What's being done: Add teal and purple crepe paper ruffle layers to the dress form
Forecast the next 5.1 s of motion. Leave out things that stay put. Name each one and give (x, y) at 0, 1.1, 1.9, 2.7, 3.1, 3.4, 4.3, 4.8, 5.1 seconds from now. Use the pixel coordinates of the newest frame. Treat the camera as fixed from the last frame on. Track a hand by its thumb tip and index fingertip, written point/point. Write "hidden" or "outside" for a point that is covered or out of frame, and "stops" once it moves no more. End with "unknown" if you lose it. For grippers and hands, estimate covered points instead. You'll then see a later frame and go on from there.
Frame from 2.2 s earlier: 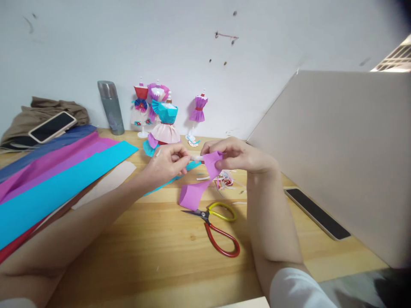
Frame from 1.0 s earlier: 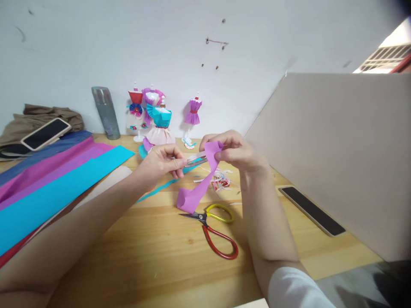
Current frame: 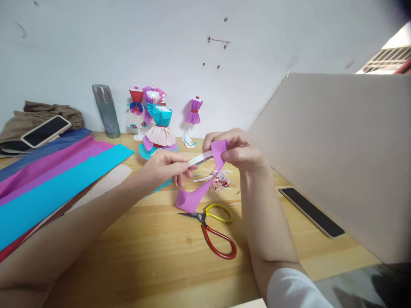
purple crepe paper strip: (214, 176) (212, 176) (209, 160) (222, 146) (227, 161) (225, 179) (221, 181) (209, 176) (219, 181)
thin white tape roll: (200, 159) (197, 156) (181, 126) (173, 113) (180, 132) (175, 142) (182, 153) (180, 143) (181, 147)
left hand: (193, 168)/(193, 176) (193, 165)/(191, 166) (175, 138)/(178, 143) (166, 128)/(167, 130) (172, 142)/(175, 144) (174, 146)/(174, 147) (184, 157)/(189, 150) (178, 149)/(179, 147) (180, 156)/(179, 161)
right hand: (219, 159)/(222, 161) (216, 158)/(218, 160) (216, 138)/(224, 143) (245, 106)/(247, 107) (237, 116)/(236, 112) (197, 151)/(205, 150) (193, 158)/(204, 163) (194, 146)/(206, 154) (189, 156)/(200, 161)

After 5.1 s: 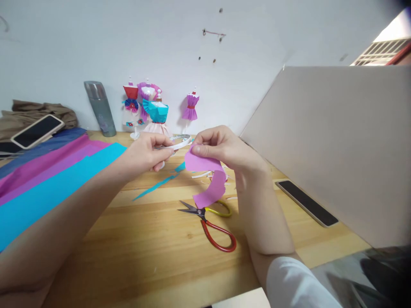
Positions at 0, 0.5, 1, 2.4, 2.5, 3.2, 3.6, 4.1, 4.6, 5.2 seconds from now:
purple crepe paper strip: (217, 175) (215, 179) (203, 158) (261, 157) (257, 155) (260, 151) (260, 151) (212, 200) (185, 176) (186, 186)
thin white tape roll: (178, 143) (181, 156) (178, 157) (200, 174) (197, 176) (186, 175) (179, 170) (168, 164) (154, 145) (153, 141)
left hand: (177, 153)/(176, 157) (180, 168)/(184, 165) (179, 165)/(182, 150) (202, 178)/(205, 196) (206, 190)/(203, 203) (198, 188)/(187, 191) (192, 183)/(185, 185) (161, 175)/(156, 179) (162, 167)/(142, 180) (146, 161)/(136, 174)
right hand: (187, 152)/(198, 156) (183, 157)/(200, 162) (204, 123)/(210, 122) (302, 94)/(281, 119) (300, 94)/(281, 119) (289, 102)/(273, 120) (299, 98)/(284, 117) (251, 196)/(256, 179) (170, 170)/(173, 160) (179, 185)/(178, 176)

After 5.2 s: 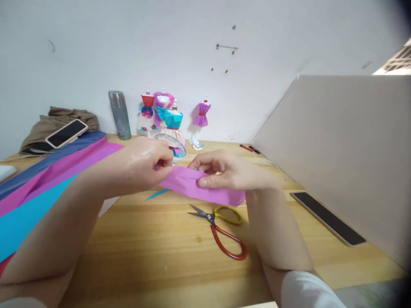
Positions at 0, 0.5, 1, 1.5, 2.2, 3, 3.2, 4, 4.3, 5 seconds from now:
purple crepe paper strip: (200, 188) (192, 179) (201, 177) (204, 181) (206, 182) (217, 195) (212, 189) (209, 185) stops
thin white tape roll: (171, 145) (178, 150) (182, 146) (183, 144) (180, 142) (180, 143) (182, 145) (184, 140) (185, 138) (186, 138)
left hand: (164, 163)/(154, 174) (173, 156)/(164, 159) (170, 155)/(185, 148) (179, 151)/(184, 153) (180, 150)/(183, 151) (184, 149)/(186, 151) (185, 151)/(186, 155) (186, 152)/(195, 149) (185, 150)/(194, 148) (187, 153)/(193, 152)
right hand: (194, 186)/(193, 179) (200, 184)/(206, 184) (206, 179)/(207, 177) (201, 173)/(203, 174) (198, 171)/(203, 173) (195, 170)/(197, 175) (189, 164)/(202, 171) (189, 164)/(192, 173) (190, 159)/(195, 169) (191, 159)/(195, 169)

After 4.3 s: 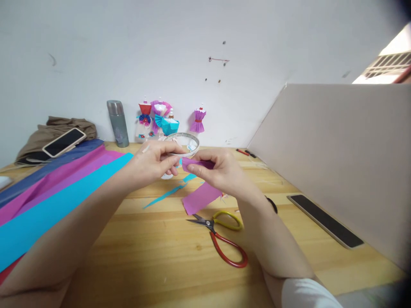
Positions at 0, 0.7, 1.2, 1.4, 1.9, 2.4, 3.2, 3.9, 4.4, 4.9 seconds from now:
purple crepe paper strip: (205, 192) (205, 192) (205, 193) (205, 192) (205, 193) (201, 196) (202, 196) (203, 195) (205, 195) (220, 182)
thin white tape roll: (182, 145) (183, 145) (183, 147) (182, 147) (181, 146) (181, 149) (173, 147) (175, 148) (177, 148) (197, 132)
left hand: (182, 157)/(190, 155) (184, 160)/(190, 159) (182, 165)/(190, 159) (185, 165)/(190, 161) (182, 161)/(182, 165) (179, 162)/(178, 168) (177, 159)/(178, 167) (176, 161)/(179, 169) (180, 162)/(179, 172) (193, 150)/(185, 166)
right hand: (187, 166)/(192, 176) (188, 166)/(193, 176) (188, 165)/(194, 176) (188, 166)/(194, 176) (186, 167)/(193, 177) (183, 169)/(195, 180) (186, 165)/(187, 171) (185, 163)/(187, 167) (185, 163)/(184, 162) (199, 147)/(205, 149)

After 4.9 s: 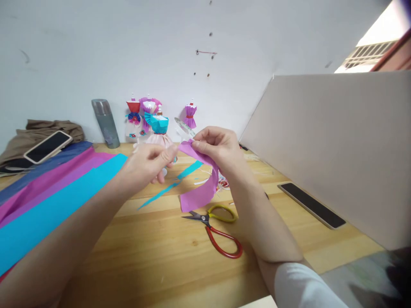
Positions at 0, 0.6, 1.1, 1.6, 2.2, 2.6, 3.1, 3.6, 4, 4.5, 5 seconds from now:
purple crepe paper strip: (211, 178) (211, 178) (210, 178) (210, 178) (205, 186) (195, 191) (195, 189) (198, 186) (203, 189) (205, 193) (206, 193)
thin white tape roll: (186, 129) (183, 129) (184, 128) (183, 130) (166, 146) (160, 144) (156, 145) (159, 145) (164, 147) (166, 152) (166, 151)
left hand: (182, 148)/(175, 164) (190, 153)/(184, 155) (187, 155)/(182, 162) (168, 154)/(175, 151) (171, 157)/(165, 170) (166, 162)/(163, 172) (163, 156)/(157, 169) (162, 154)/(159, 166) (168, 156)/(157, 173) (171, 162)/(160, 176) (166, 162)/(161, 174)
right hand: (189, 145)/(195, 146) (186, 146)/(190, 148) (186, 143)/(191, 146) (185, 143)/(189, 147) (175, 158)/(173, 152) (177, 161)/(167, 141) (171, 159)/(175, 149) (175, 160)/(179, 162) (179, 160)/(181, 164) (184, 166)/(183, 170) (183, 165)/(182, 169)

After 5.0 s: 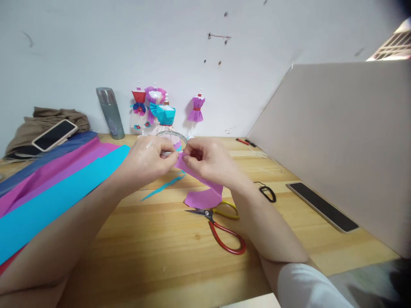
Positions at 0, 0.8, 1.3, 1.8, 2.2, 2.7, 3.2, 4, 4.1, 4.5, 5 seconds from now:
purple crepe paper strip: (212, 188) (201, 186) (209, 182) (208, 183) (210, 180) (209, 180) (209, 177) (208, 170) (206, 170) (203, 170) (196, 183)
thin white tape roll: (171, 143) (168, 130) (169, 132) (172, 136) (173, 137) (173, 137) (176, 138) (167, 135) (167, 135) (167, 137) (167, 139)
left hand: (171, 154)/(165, 166) (173, 147)/(166, 163) (171, 148)/(165, 161) (173, 150)/(160, 163) (173, 150)/(159, 163) (173, 150)/(159, 163) (171, 149)/(162, 162) (165, 150)/(157, 161) (164, 150)/(156, 162) stops
right hand: (189, 158)/(188, 163) (182, 149)/(191, 158) (188, 149)/(191, 156) (187, 155)/(188, 159) (187, 153)/(193, 153) (184, 152)/(194, 153) (181, 152)/(192, 152) (190, 159)/(199, 158) (190, 161)/(196, 158) (185, 160)/(194, 160) (182, 159)/(188, 162)

